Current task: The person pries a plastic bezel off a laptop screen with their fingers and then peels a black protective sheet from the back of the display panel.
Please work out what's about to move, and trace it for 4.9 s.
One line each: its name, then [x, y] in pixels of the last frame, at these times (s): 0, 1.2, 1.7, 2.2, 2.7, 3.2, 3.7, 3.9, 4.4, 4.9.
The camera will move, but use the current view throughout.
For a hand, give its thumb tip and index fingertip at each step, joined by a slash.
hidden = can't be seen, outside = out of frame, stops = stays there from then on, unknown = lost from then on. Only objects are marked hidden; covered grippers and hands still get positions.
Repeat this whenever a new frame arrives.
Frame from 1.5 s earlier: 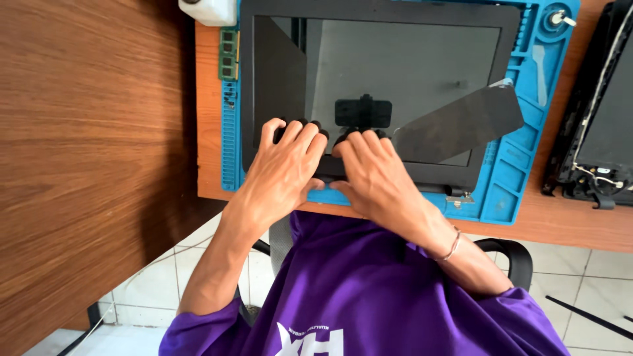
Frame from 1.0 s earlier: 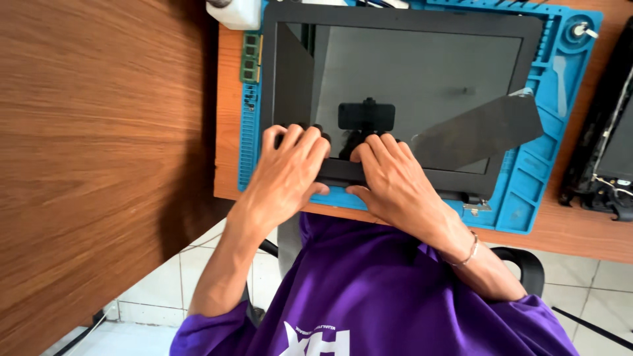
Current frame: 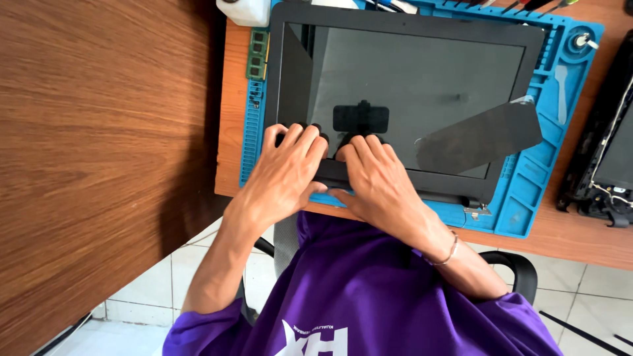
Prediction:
left hand: [324, 187]/[319, 153] [325, 189]/[339, 133] [321, 185]/[336, 133] [324, 184]/[344, 124] [322, 189]/[339, 130] [323, 185]/[336, 134] [322, 186]/[334, 136] [316, 191]/[333, 134] [311, 181]/[329, 139] [314, 186]/[325, 139]
right hand: [336, 195]/[342, 160] [330, 188]/[340, 149] [327, 187]/[334, 147] [322, 188]/[334, 144] [330, 193]/[340, 155] [326, 191]/[333, 149] [328, 188]/[333, 149] [333, 192]/[338, 155] [334, 193]/[337, 158] [334, 194]/[339, 161]

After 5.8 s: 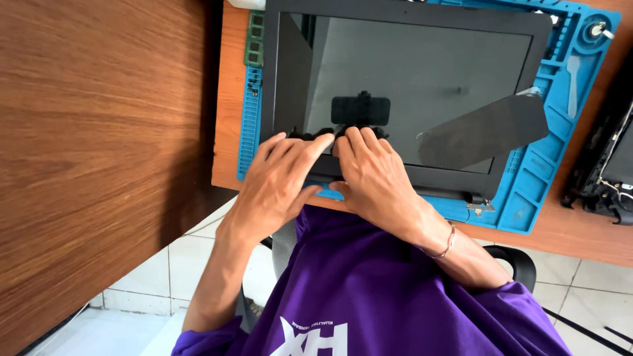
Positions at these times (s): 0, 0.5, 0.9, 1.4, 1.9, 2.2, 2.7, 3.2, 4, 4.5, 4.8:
left hand: [315, 186]/[327, 134] [328, 180]/[339, 131] [332, 185]/[350, 134] [326, 179]/[350, 138] [332, 183]/[343, 136] [332, 185]/[343, 138] [326, 182]/[338, 140] [328, 185]/[334, 140] [328, 186]/[334, 141] [331, 186]/[334, 147] [330, 188]/[333, 149]
right hand: [329, 192]/[342, 155] [352, 195]/[355, 155] [355, 192]/[361, 158] [356, 195]/[359, 158] [357, 195]/[363, 163] stops

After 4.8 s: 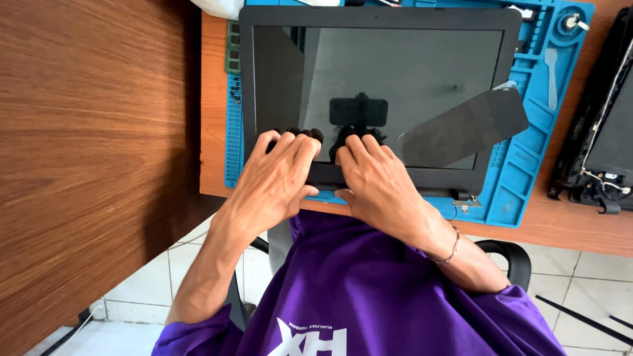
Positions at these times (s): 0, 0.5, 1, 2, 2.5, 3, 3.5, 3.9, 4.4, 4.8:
left hand: [315, 192]/[314, 154] [315, 191]/[315, 148] [320, 191]/[332, 144] [323, 193]/[331, 141] [322, 194]/[332, 144] [353, 199]/[364, 158] [351, 196]/[370, 150] [355, 202]/[360, 162] [355, 200]/[352, 168] [391, 206]/[391, 173]
right hand: [341, 197]/[344, 165] [341, 197]/[344, 165] [342, 197]/[344, 160] [368, 201]/[378, 170] [371, 202]/[384, 175] [380, 208]/[386, 176] [379, 210]/[382, 174] [391, 211]/[379, 171] [404, 211]/[403, 170] [405, 215]/[409, 178]

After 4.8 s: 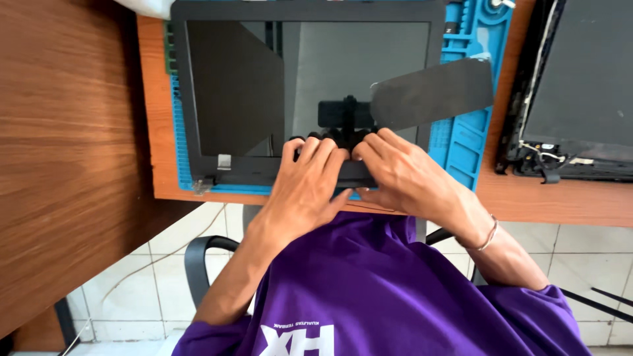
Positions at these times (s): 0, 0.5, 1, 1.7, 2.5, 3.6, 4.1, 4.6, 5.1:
left hand: [348, 191]/[342, 157] [366, 190]/[358, 160] [363, 191]/[358, 160] [383, 193]/[375, 161] [382, 190]/[380, 158] [382, 188]/[384, 152] [381, 185]/[385, 159] [386, 186]/[392, 156] [385, 188]/[392, 153]
right hand: [361, 198]/[359, 160] [373, 195]/[380, 159] [418, 190]/[405, 152] [415, 192]/[405, 158] [418, 185]/[407, 152] [422, 182]/[407, 152] [418, 184]/[407, 154] [402, 191]/[408, 154] [423, 186]/[410, 154]

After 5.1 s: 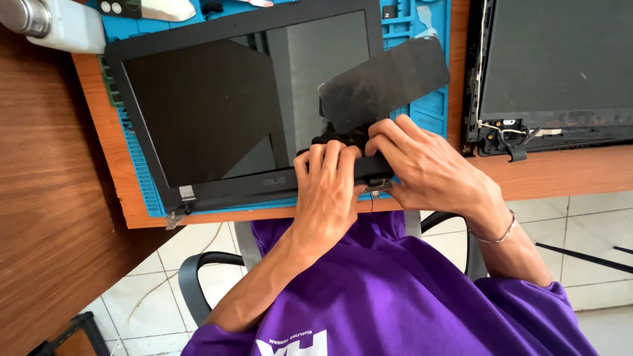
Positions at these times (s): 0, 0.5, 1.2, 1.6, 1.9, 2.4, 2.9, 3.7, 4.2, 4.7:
left hand: [361, 187]/[359, 152] [359, 186]/[359, 158] [358, 185]/[360, 161] [363, 187]/[359, 162] [359, 186]/[358, 158] [348, 187]/[352, 153] [333, 189]/[329, 159] [327, 181]/[327, 154] [333, 186]/[330, 153] [334, 188]/[331, 157]
right hand: [397, 180]/[377, 151] [365, 201]/[377, 151] [362, 204]/[378, 149] [362, 205]/[378, 153] [360, 209]/[381, 153] [376, 189]/[376, 152] [385, 191]/[377, 153] [360, 192]/[375, 150] [377, 187]/[373, 157] [378, 194]/[378, 172]

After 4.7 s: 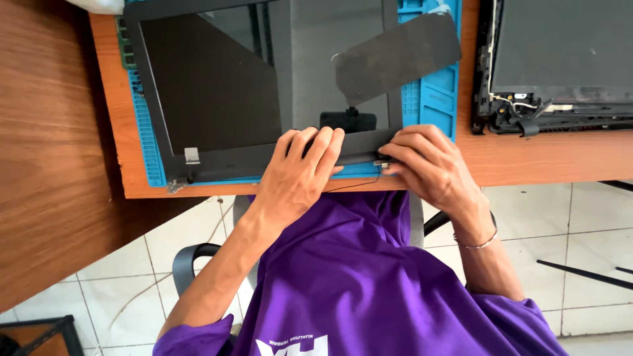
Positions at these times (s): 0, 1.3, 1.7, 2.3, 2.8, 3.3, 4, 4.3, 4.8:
black laptop screen with bezel: [270, 71] [279, 91] [279, 89] [274, 68] stops
black protective sheet: [398, 57] [398, 57] [398, 57] [398, 57] [399, 53] [384, 64] [347, 74] [332, 105] [335, 126]
left hand: [339, 163]/[339, 128] [341, 169]/[340, 138] [344, 167]/[342, 137] [346, 163]/[345, 128] [368, 92]/[362, 37] [373, 81]/[364, 22] [359, 37]/[348, 15] [346, 52]/[330, 62] [364, 64]/[351, 74]
right hand: [383, 169]/[384, 146] [393, 173]/[388, 135] [390, 173]/[385, 136] [408, 153]/[393, 117] [415, 112]/[427, 74] [399, 92]/[413, 63] [393, 70]/[398, 46] [402, 67]/[406, 35] [403, 66]/[405, 34]

